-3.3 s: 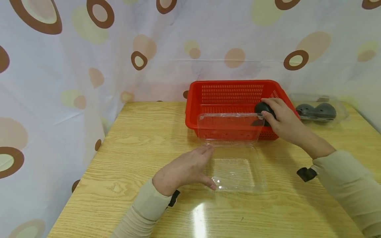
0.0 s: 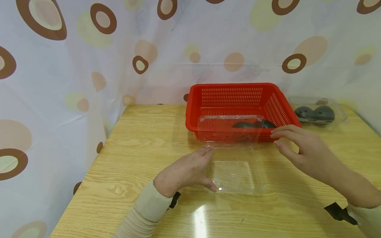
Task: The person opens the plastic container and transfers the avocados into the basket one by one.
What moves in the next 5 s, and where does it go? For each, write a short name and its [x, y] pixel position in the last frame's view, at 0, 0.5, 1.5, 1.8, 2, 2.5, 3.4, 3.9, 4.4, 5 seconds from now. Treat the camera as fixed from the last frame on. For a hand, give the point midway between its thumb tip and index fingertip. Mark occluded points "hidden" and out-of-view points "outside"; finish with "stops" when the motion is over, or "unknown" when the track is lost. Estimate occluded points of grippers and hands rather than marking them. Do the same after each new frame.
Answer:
clear plastic clamshell container: [232, 159] [232, 159] [227, 159] [219, 159] [214, 159] [199, 158] [173, 158] [161, 152] [158, 151] [159, 148]
left hand: [219, 167] [219, 167] [218, 167] [212, 166] [207, 166] [193, 166] [171, 164] [159, 162] [156, 157] [157, 154]
right hand: [272, 141] [255, 163] [239, 163] [233, 162] [227, 163] [212, 162] [190, 161] [177, 159] [173, 153] [178, 149]

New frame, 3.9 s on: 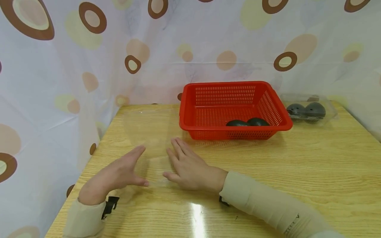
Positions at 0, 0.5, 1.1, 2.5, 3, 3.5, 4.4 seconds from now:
left hand: [153, 162] [150, 157] [151, 154] [211, 139] [236, 138] [269, 141] [315, 149]
right hand: [171, 158] [167, 152] [172, 148] [257, 140] [283, 136] [305, 125] [316, 112]

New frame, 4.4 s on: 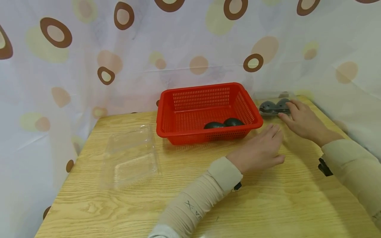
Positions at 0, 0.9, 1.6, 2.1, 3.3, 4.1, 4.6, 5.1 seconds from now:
clear plastic clamshell container: [277, 106] [278, 108] [280, 115] [283, 120] [287, 129] [287, 136] [285, 139] [283, 143]
dark green avocado: [284, 105] [286, 106] [287, 115] [291, 119] [294, 130] [294, 138] [293, 140] [293, 145]
left hand: [282, 143] [281, 132] [279, 133] [276, 131] [279, 137] [277, 145] [276, 149] [275, 153]
right hand: [283, 109] [283, 114] [286, 122] [286, 125] [287, 127] [285, 133] [286, 132] [285, 136]

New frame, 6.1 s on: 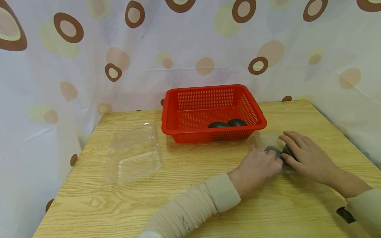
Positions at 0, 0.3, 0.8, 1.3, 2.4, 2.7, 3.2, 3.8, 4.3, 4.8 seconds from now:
clear plastic clamshell container: [279, 152] [274, 154] [268, 157] [262, 158] [240, 161] [231, 161] [220, 160] [216, 161] stops
dark green avocado: [289, 155] [285, 157] [278, 159] [271, 160] [244, 163] [234, 163] [223, 162] [223, 157] [227, 155] [233, 164]
left hand: [274, 163] [273, 166] [266, 167] [260, 167] [234, 168] [224, 168] [213, 169] [209, 169] [229, 169] [227, 170]
right hand: [280, 144] [276, 146] [270, 148] [263, 150] [241, 152] [233, 151] [222, 151] [219, 149] [232, 148] [241, 151]

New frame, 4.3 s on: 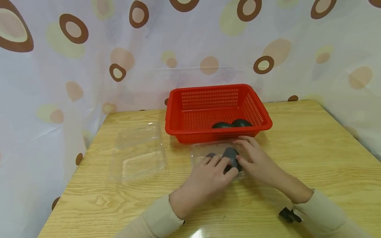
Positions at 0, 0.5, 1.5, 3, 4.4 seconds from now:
dark green avocado: [231, 159] [237, 167] stops
left hand: [233, 170] [231, 171] [241, 163] [240, 163] [212, 130]
right hand: [237, 149] [245, 152] [248, 157] [252, 162] [252, 169]

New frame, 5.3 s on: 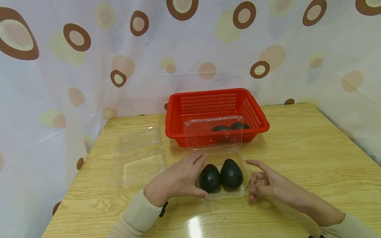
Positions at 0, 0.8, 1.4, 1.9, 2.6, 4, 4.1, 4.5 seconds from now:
dark green avocado: [232, 175] [232, 175] [228, 174] [226, 174] [223, 175] [224, 175] [225, 174] [225, 169]
right hand: [250, 172] [240, 166] [225, 166] [222, 171] [218, 172] stops

